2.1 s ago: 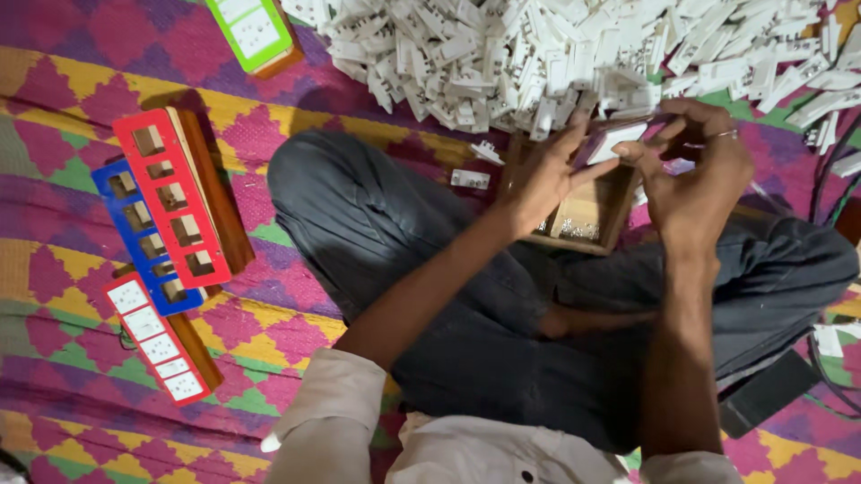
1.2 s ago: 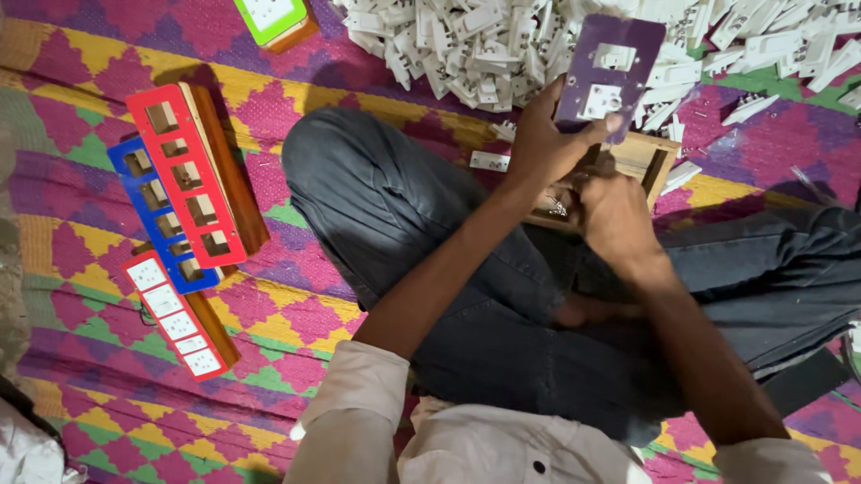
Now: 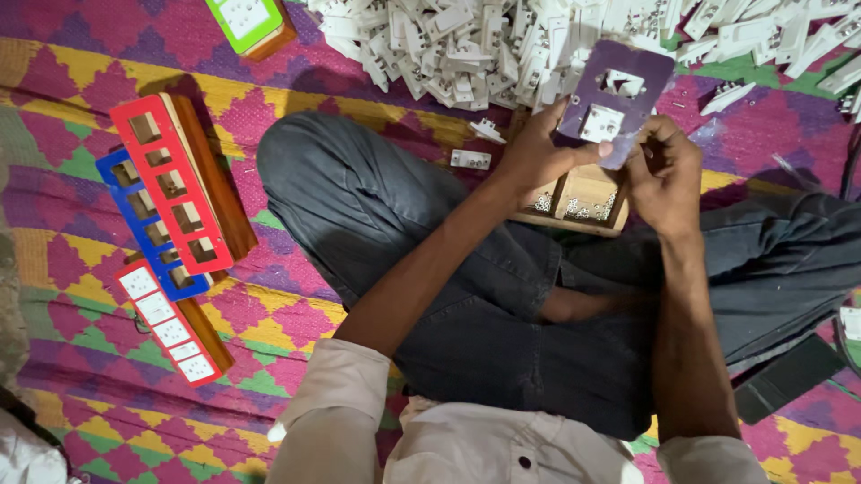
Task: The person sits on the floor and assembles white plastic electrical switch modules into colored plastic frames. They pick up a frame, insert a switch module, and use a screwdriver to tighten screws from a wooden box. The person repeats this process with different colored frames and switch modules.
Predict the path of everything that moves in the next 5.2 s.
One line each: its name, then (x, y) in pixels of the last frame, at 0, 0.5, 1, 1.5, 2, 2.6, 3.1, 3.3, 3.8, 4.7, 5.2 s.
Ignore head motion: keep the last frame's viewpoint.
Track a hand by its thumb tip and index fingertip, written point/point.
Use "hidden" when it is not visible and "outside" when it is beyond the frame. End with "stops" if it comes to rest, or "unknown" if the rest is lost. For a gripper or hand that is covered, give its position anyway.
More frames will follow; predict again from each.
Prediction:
purple faceplate with white socket: (616, 102) (608, 90) (594, 94) (611, 105) (598, 101) (599, 102) (585, 104) (585, 111) (583, 120) (545, 84) (569, 103)
white switch module: (727, 97) (727, 97) (727, 97) (727, 97) (727, 97) (727, 97) (721, 85) (694, 107) (710, 82) (544, 65) (570, 86)
left hand: (610, 153)/(600, 108) (602, 140)/(572, 96) (599, 137)/(585, 107) (601, 154)/(594, 121) (598, 145)/(594, 122) (601, 147)/(593, 120) (601, 112)/(585, 98) (597, 115)/(580, 99) (598, 127)/(569, 97) (554, 90)/(544, 73) (576, 112)/(567, 92)
right hand: (626, 144)/(624, 133) (636, 145)/(629, 149) (597, 210)/(588, 194) (620, 147)/(617, 142) (602, 143)/(617, 139) (612, 160)/(632, 140) (724, 102)/(736, 79) (704, 120)/(716, 96) (709, 92)/(724, 90) (554, 204)/(548, 190) (559, 178)/(559, 164)

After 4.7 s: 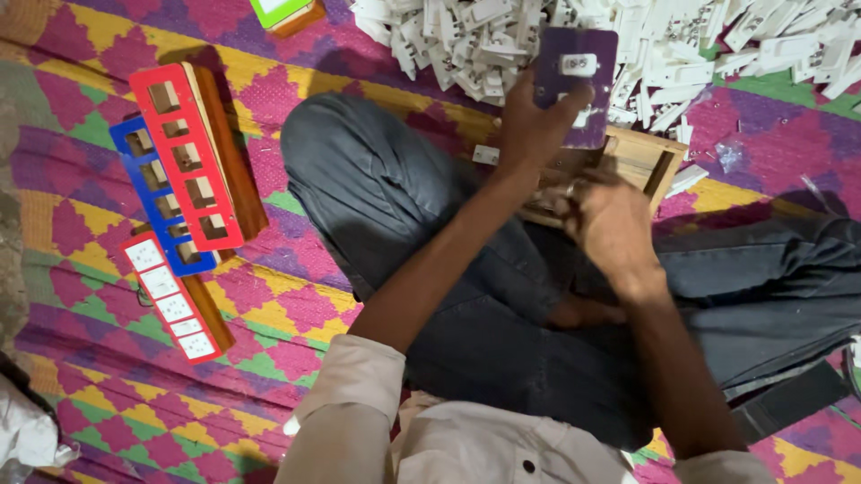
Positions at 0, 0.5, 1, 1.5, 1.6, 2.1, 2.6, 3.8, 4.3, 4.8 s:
purple faceplate with white socket: (576, 85) (599, 107) (628, 133) (606, 101) (599, 110) (611, 130) (623, 127) (623, 140) stops
white switch module: (579, 65) (603, 89) (635, 116) (611, 93) (604, 98) (617, 115) (627, 129) (630, 127) (631, 127) (624, 123)
left hand: (586, 92)/(576, 73) (606, 117)/(598, 95) (635, 146)/(622, 115) (607, 118)/(601, 79) (604, 125)/(596, 93) (618, 142)/(603, 111) (622, 149)/(600, 95) (632, 154)/(627, 133) (632, 154)/(628, 133) (621, 151)/(624, 136)
right hand: (573, 209)/(568, 194) (582, 182)/(583, 168) (656, 134)/(640, 132) (613, 205)/(613, 186) (605, 218)/(604, 200) (658, 149)/(661, 142) (646, 145)/(647, 139) (647, 139)/(658, 131) (648, 143)/(663, 134) (638, 146)/(662, 153)

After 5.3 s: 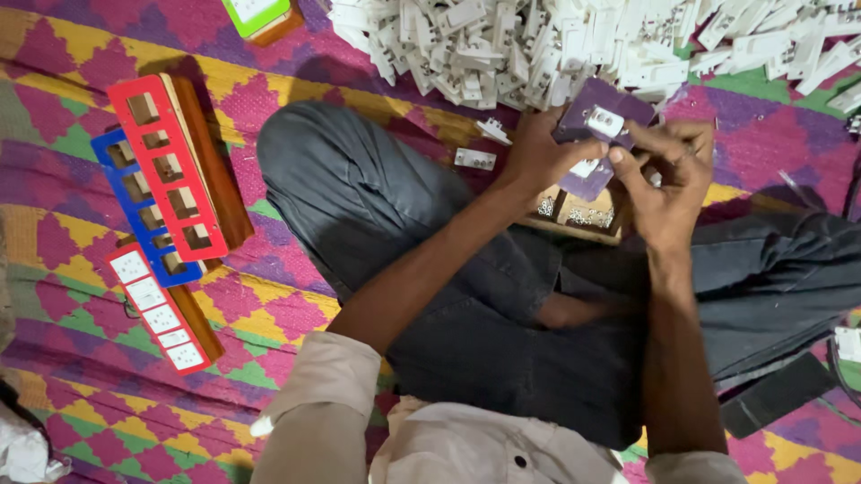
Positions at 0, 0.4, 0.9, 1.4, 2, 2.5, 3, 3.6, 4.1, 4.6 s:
purple faceplate with white socket: (599, 137) (622, 144) (583, 84) (583, 105) (600, 114) (606, 119) (570, 112) (590, 119) (581, 122) (579, 117)
white switch module: (605, 121) (644, 138) (582, 112) (579, 135) (589, 146) (595, 152) (569, 139) (586, 151) (577, 147) (576, 142)
left hand: (600, 148)/(600, 129) (621, 155)/(607, 116) (595, 82)/(577, 54) (601, 117)/(575, 81) (615, 133)/(593, 81) (609, 138)/(588, 85) (576, 119)/(562, 87) (596, 127)/(579, 91) (593, 130)/(583, 94) (589, 125)/(577, 87)
right hand: (614, 155)/(634, 134) (666, 125)/(658, 126) (552, 208)/(569, 212) (599, 155)/(597, 155) (636, 154)/(620, 152) (623, 143)/(623, 137) (620, 213)/(620, 213) (609, 163)/(605, 159) (594, 168)/(610, 161) (585, 169)/(607, 148)

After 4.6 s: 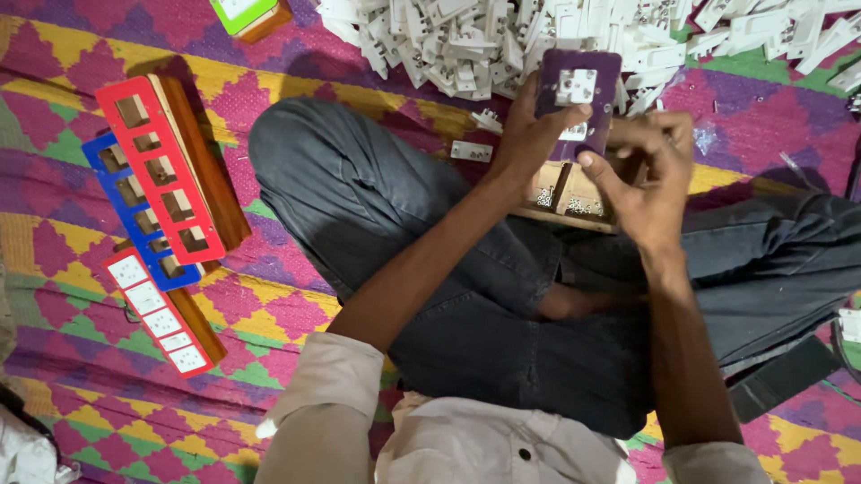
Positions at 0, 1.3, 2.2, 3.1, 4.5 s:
purple faceplate with white socket: (576, 105) (600, 118) (610, 130) (526, 83) (578, 125)
white switch module: (573, 130) (590, 149) (599, 162) (537, 109) (569, 151)
left hand: (586, 113)/(573, 75) (610, 135)/(584, 83) (618, 146)/(608, 110) (534, 78)/(524, 62) (582, 120)/(582, 110)
right hand: (583, 158)/(605, 135) (638, 126)/(635, 126) (662, 113)/(637, 147) (543, 167)/(531, 154) (600, 127)/(609, 124)

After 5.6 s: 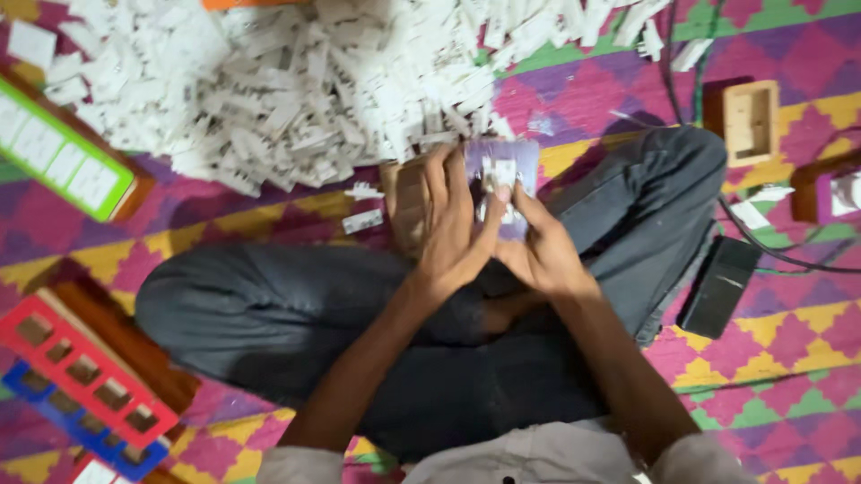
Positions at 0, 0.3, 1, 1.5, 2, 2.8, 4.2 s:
purple faceplate with white socket: (500, 188) (848, 142) (760, 106) outside hidden hidden hidden
small wooden switch box: (749, 124) (749, 124) (730, 108) outside hidden hidden hidden
long orange frame on wooden box: hidden outside outside outside outside (320, 8) outside
left hand: (505, 190)/(471, 140) (467, 172)/(470, 154) (472, 165)/(465, 163) (499, 181)/(486, 171) (497, 185)/(478, 168) (482, 181)/(473, 169) (345, 164)/(369, 143)
right hand: (520, 178)/(483, 169) outside/(853, 105) (729, 120)/(778, 85) outside outside (350, 58)/outside (332, 103)/(329, 52)

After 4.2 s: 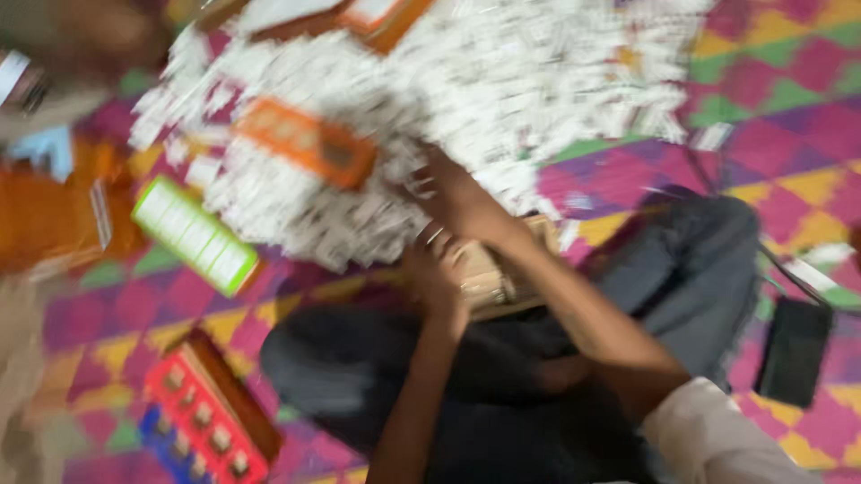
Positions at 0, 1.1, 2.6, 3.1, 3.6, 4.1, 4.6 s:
small blue faceplate: hidden hidden (772, 189) (767, 192) (772, 184) (809, 175) (795, 175)
small wooden switch box: hidden hidden (792, 175) (772, 178) (762, 174) stops
left hand: (413, 243)/(432, 225) (443, 237)/(456, 246) (545, 270)/(539, 263) (529, 209)/(518, 203) (511, 228)/(496, 229) (480, 233)/(469, 228) (494, 237)/(484, 232)
right hand: (408, 196)/(407, 161) outside (773, 201)/(771, 180) (767, 210)/(763, 186) (771, 194)/(768, 176) (806, 186)/(792, 172) (804, 176)/(815, 147)

